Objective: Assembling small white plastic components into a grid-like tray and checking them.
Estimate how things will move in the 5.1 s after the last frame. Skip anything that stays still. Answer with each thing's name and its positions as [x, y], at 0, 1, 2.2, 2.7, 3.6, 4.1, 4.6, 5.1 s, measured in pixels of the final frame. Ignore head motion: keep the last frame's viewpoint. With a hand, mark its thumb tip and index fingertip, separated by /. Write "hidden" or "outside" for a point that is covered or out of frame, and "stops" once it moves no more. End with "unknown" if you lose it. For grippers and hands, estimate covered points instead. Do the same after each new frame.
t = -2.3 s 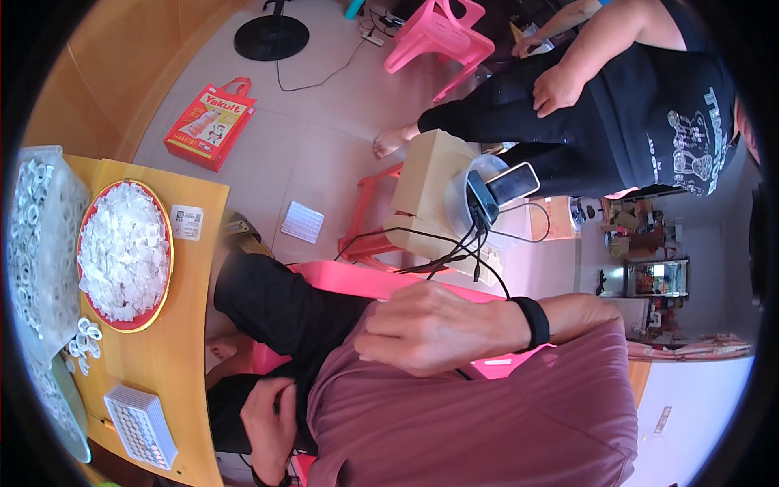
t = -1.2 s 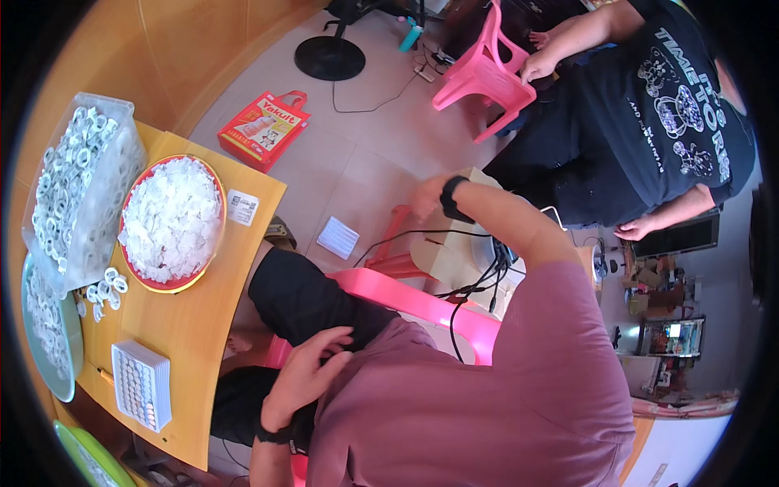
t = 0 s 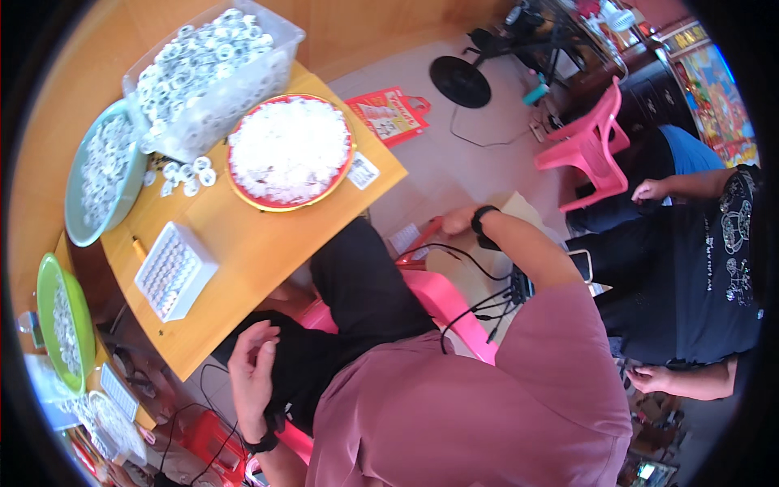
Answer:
round white plastic housing: [208, 178] [208, 178] [208, 178] [211, 170] [264, 307] [225, 313] [222, 315] [227, 319]
left hand: [271, 344]/[267, 324] [246, 341]/[244, 327] [160, 303]/[168, 279] [171, 313]/[168, 294] [241, 322]/[247, 293] [215, 329]/[213, 305] [211, 331]/[207, 307] [219, 328]/[217, 307]
right hand: [444, 238]/[439, 237] [461, 261]/[471, 251] [225, 281]/[218, 231] [218, 163]/[214, 159] [260, 298]/[265, 292] [196, 280]/[190, 278] [196, 275]/[193, 271] [229, 314]/[221, 314]

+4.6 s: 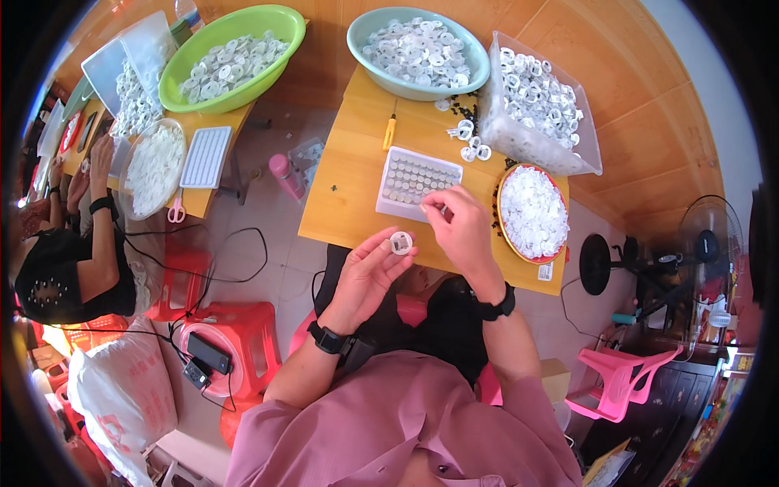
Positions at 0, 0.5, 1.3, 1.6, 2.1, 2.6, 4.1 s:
round white plastic housing: [400, 243] [406, 251] [405, 253] [406, 255] [405, 255] [392, 241] [410, 263]
left hand: [384, 243]/[397, 227] [391, 248]/[404, 236] [394, 250]/[406, 241] [394, 250]/[407, 240] [394, 251]/[406, 243] [378, 238]/[390, 229] [398, 257]/[409, 251]
right hand: [428, 205]/[429, 201] [420, 252]/[422, 248] [418, 256]/[418, 253] [417, 253]/[419, 250] [416, 259]/[416, 255] [414, 198]/[413, 194] [422, 261]/[422, 258]

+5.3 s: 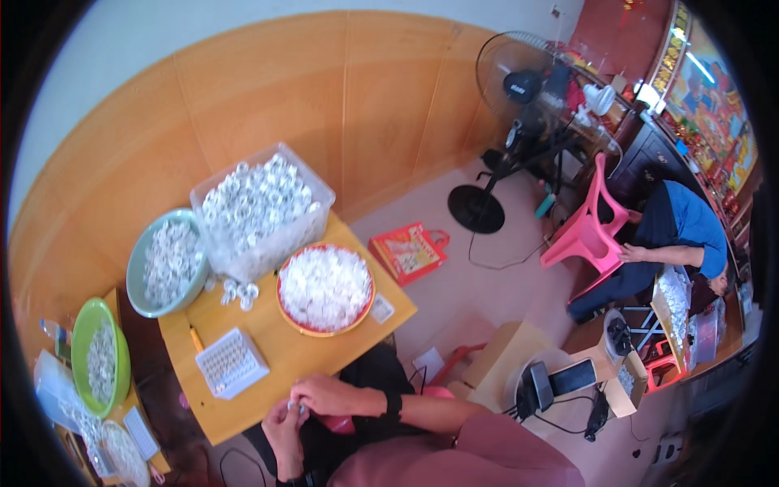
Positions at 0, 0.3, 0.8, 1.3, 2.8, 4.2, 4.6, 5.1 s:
right hand: [301, 400]/[298, 399] [308, 396]/[304, 392] [306, 392]/[304, 389] [341, 314]/[339, 312] [306, 390]/[303, 386] stops

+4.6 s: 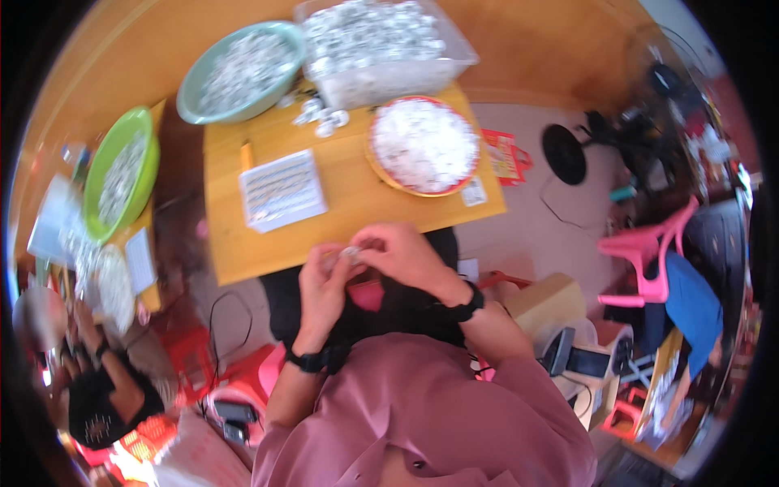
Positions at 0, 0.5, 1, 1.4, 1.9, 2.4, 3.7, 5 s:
left hand: [347, 254]/[347, 246] [338, 253]/[338, 252] [342, 252]/[346, 249] [333, 254]/[343, 246] [338, 262]/[340, 244] [340, 259]/[324, 233] [325, 259]/[335, 242] [333, 264]/[333, 240]
right hand: [358, 254]/[356, 248] [356, 252]/[354, 247] [362, 254]/[359, 250] [359, 261]/[353, 249] [356, 263]/[350, 253] [352, 266]/[346, 245] [346, 273]/[342, 256] [346, 273]/[340, 252]

